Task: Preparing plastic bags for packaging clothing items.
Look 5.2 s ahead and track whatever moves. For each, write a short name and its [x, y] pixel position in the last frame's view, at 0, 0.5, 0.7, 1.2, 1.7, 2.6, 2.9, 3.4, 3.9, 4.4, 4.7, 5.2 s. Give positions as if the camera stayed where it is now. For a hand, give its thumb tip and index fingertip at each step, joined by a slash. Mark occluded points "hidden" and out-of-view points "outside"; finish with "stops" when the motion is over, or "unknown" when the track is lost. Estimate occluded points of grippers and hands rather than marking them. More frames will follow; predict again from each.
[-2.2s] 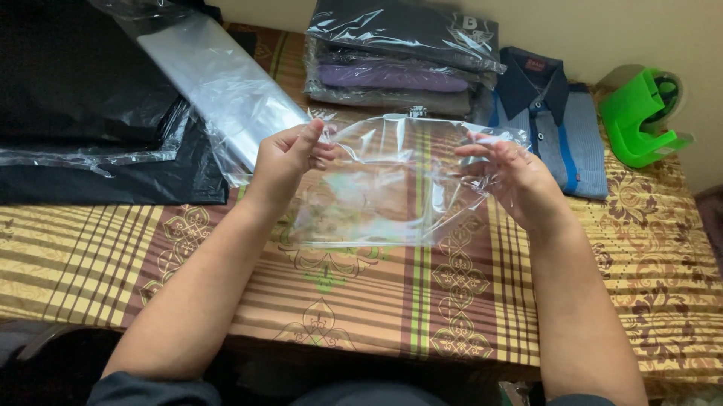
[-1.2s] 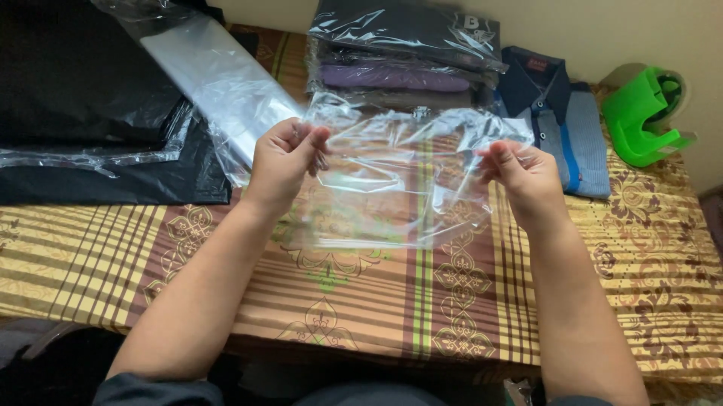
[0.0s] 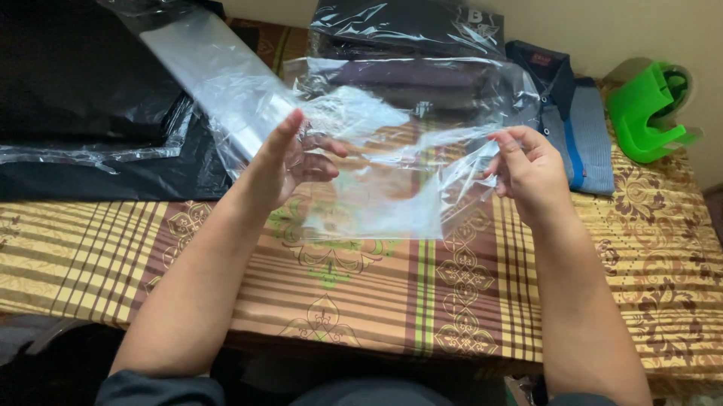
clear plastic bag: [398, 147] [395, 154] [399, 159] [395, 160] [397, 157] [401, 157] [407, 147] [403, 152] [407, 150] [407, 153] [403, 152] [421, 149]
left hand: [293, 108]/[323, 128] [318, 115]/[313, 126] [319, 120]/[315, 143] [318, 120]/[325, 129] [319, 121]/[332, 120] [326, 118]/[344, 141] [331, 135]/[333, 125] [319, 125]/[332, 124] [317, 118]/[327, 130] [315, 117]/[330, 123] [300, 114]/[326, 126] [291, 105]/[320, 106]
right hand: [502, 132]/[495, 133] [491, 142]/[488, 132] [496, 132]/[490, 141] [498, 134]/[485, 138] [497, 145]/[480, 130] [518, 121]/[502, 134] [556, 119]/[481, 139] [498, 138]/[488, 128] [514, 129]/[497, 135] [520, 124]/[503, 131] [496, 196]/[474, 173] [548, 138]/[528, 125]

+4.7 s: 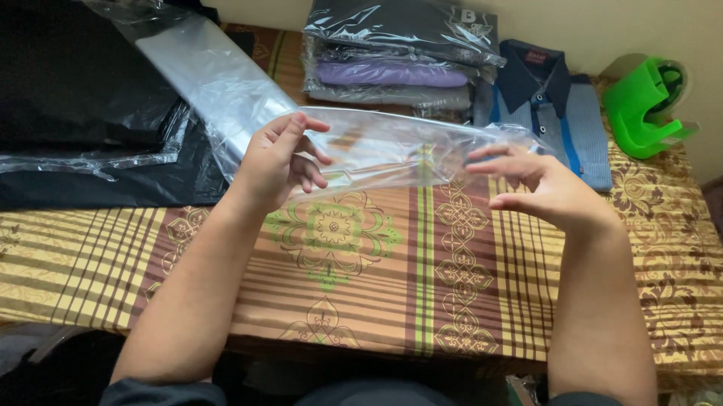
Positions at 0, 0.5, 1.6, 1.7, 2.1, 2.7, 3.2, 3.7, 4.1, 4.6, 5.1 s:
clear plastic bag: [401, 151] [419, 148] [420, 178] [418, 183] [407, 155] [396, 168] [395, 170] [390, 172] [389, 176] [397, 163] [397, 167]
left hand: [297, 115]/[324, 127] [288, 106]/[317, 106] [321, 129]/[345, 115] [327, 135]/[349, 127] [331, 139]/[346, 139] [316, 151]/[326, 125] [328, 137]/[321, 151] [313, 132]/[311, 139] [323, 136]/[313, 142] [322, 120]/[332, 134] [321, 127]/[326, 133]
right hand: [494, 194]/[473, 171] [545, 135]/[525, 122] [538, 124]/[498, 137] [522, 141]/[506, 141] [533, 158]/[519, 158] [496, 149]/[488, 149] [479, 154]/[476, 157] [472, 147]/[469, 161] [470, 145]/[467, 166] [505, 125]/[489, 135] [498, 126]/[485, 132]

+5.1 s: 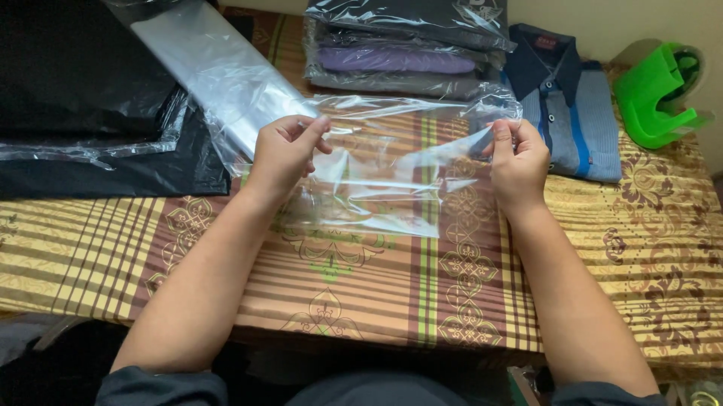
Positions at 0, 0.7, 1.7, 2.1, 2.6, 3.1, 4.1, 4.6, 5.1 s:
left hand: [323, 120]/[328, 126] [320, 120]/[321, 123] [318, 122]/[319, 115] [317, 120]/[321, 128] [334, 128]/[328, 132] [329, 132]/[331, 127] [337, 134]/[330, 137] [323, 125]/[316, 117] [334, 122]/[319, 113]
right hand: [503, 119]/[490, 125] [489, 126]/[477, 133] [481, 131]/[472, 139] [475, 135]/[468, 147] [473, 139]/[471, 153] [473, 142]/[471, 163] [477, 143]/[472, 163] [474, 150]/[465, 153] [488, 136]/[485, 144]

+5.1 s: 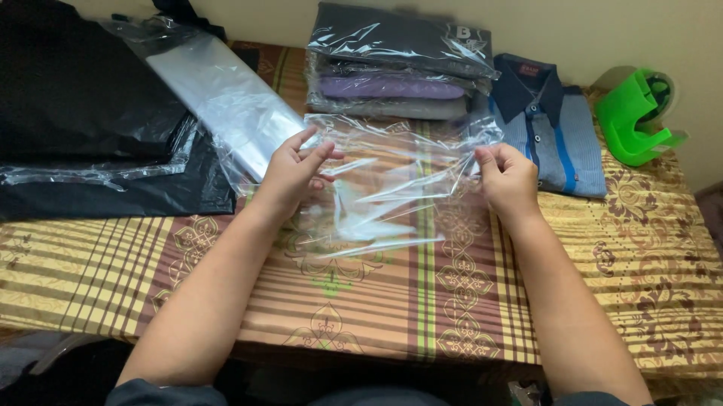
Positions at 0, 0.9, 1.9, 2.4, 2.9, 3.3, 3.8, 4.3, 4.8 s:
clear plastic bag: [393, 180] [392, 177] [391, 174] [390, 177] [392, 172] [402, 163] [400, 164] [395, 167] [394, 168]
left hand: [331, 141]/[317, 132] [327, 144]/[325, 148] [317, 140]/[327, 144] [327, 139]/[326, 156] [329, 141]/[324, 141] [332, 137]/[333, 151] [327, 156]/[331, 139] [331, 147]/[332, 149] [329, 154]/[331, 134]
right hand: [477, 152]/[474, 159] [472, 150]/[470, 170] [480, 143]/[467, 160] [460, 158]/[458, 169] [465, 154]/[462, 162] [490, 140]/[478, 151] [485, 140]/[478, 145] [468, 159]/[468, 156] [470, 157]/[464, 152]

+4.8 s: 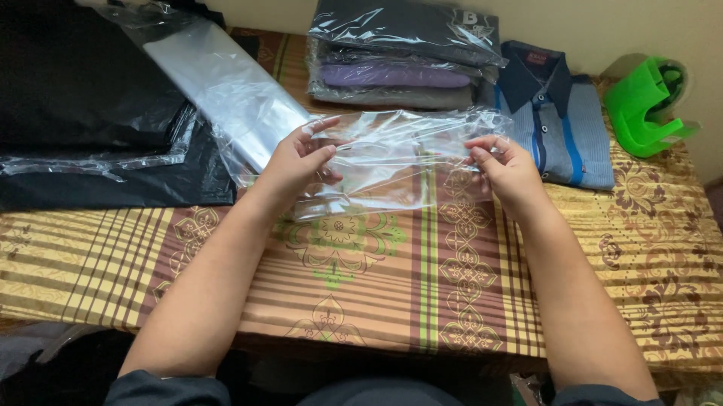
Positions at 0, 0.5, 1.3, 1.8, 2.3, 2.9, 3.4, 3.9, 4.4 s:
left hand: [331, 145]/[333, 125] [332, 136]/[328, 140] [326, 133]/[314, 136] [312, 120]/[316, 140] [310, 118]/[315, 143] [321, 123]/[328, 136] [328, 134]/[331, 139] [324, 131]/[323, 145] [322, 131]/[326, 141]
right hand: [475, 148]/[469, 143] [472, 150]/[467, 148] [469, 153]/[469, 146] [479, 143]/[475, 140] [500, 130]/[488, 138] [505, 130]/[496, 138] [495, 137]/[489, 144] [495, 133]/[489, 152] [487, 138]/[485, 143]

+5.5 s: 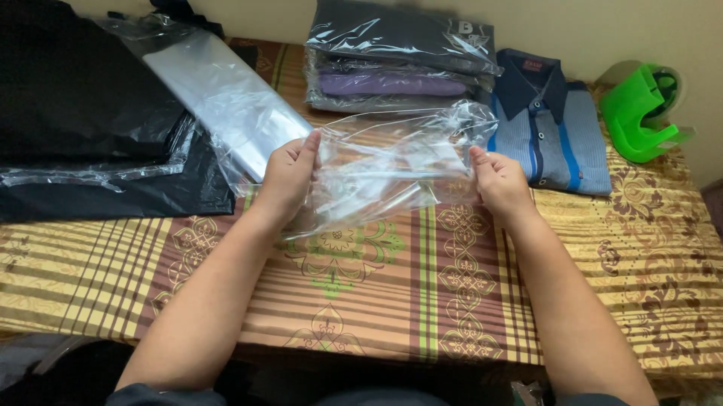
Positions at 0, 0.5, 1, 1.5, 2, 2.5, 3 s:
clear plastic bag: [393, 165] [395, 159] [399, 159] [395, 141] stops
left hand: [313, 134]/[317, 165] [327, 156]/[321, 148] [320, 136]/[323, 150] [317, 145]/[297, 129] [306, 133]/[293, 135] [312, 136]/[329, 167] [308, 135]/[310, 148]
right hand: [475, 144]/[472, 182] [461, 163]/[470, 159] [487, 143]/[475, 153] [472, 152]/[480, 140] [481, 143]/[479, 145] [485, 142]/[482, 142] [483, 142]/[474, 148]

